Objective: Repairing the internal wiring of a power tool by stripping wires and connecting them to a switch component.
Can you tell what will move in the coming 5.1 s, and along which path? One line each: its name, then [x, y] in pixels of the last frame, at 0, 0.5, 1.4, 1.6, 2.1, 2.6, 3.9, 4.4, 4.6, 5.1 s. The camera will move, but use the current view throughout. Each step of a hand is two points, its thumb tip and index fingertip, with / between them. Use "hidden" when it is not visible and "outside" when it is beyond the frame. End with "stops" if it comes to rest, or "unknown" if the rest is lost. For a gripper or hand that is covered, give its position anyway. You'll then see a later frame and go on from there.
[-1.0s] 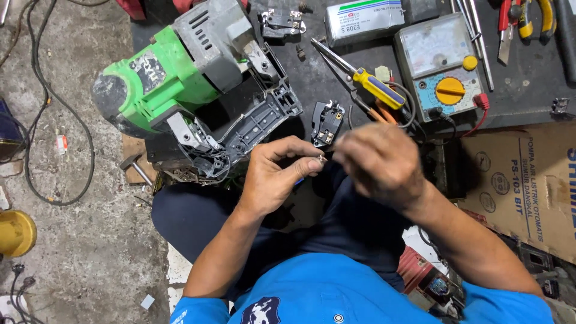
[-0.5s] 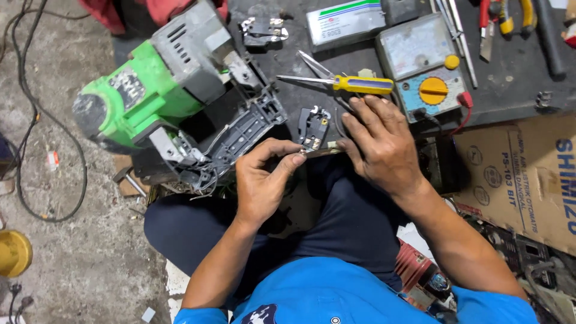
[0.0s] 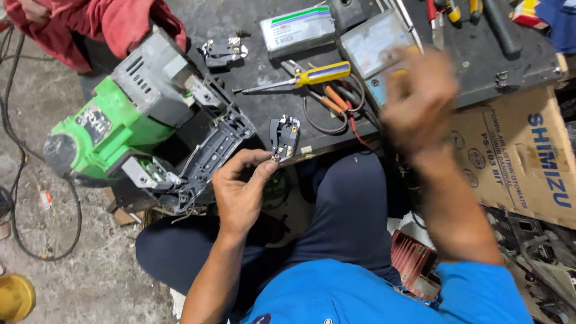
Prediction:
yellow-handled long-nose pliers: [463, 7] outside outside [480, 51] [330, 151] [320, 158] [313, 180] [308, 189] [314, 160] [309, 160]
small metal switch contact: [275, 158] [272, 159] [269, 157] [266, 161] [269, 173] [276, 180] [262, 182] [259, 181] [263, 181] [265, 184]
left hand: [274, 159]/[272, 155] [270, 163]/[269, 157] [267, 161]/[267, 156] [265, 165]/[266, 158] [267, 177]/[269, 168] [270, 182]/[277, 172] [264, 182]/[260, 177] [256, 181]/[256, 177] [260, 185]/[262, 175] [261, 187]/[268, 176]
right hand: [383, 69]/[387, 52] outside [485, 2]/outside [490, 31]/[478, 32] [350, 135]/[329, 121] [330, 126]/[320, 121] [309, 189]/[312, 181] [305, 201]/[301, 190] [329, 151]/[308, 132] [315, 127]/[312, 125]

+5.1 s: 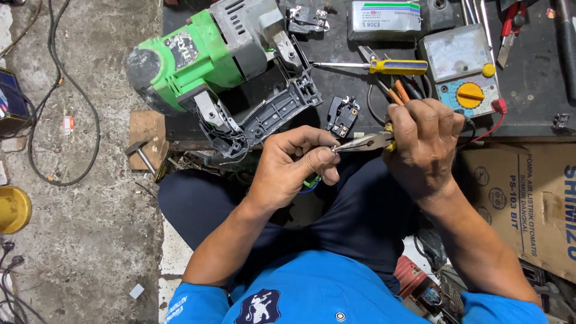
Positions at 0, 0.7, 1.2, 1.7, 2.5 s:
yellow-handled long-nose pliers: [377, 140] [362, 155] [383, 161] [356, 179] [362, 148]
small metal switch contact: [334, 149] [329, 143] [332, 139] [337, 140] [329, 135]
left hand: [332, 150]/[337, 143] [329, 145]/[328, 138] [329, 141]/[328, 136] [332, 142]/[333, 137] [326, 140]/[325, 132]
right hand: [394, 110]/[392, 108] [369, 158]/[367, 149] [358, 152]/[361, 133] [339, 158]/[340, 141] [342, 152]/[345, 122]

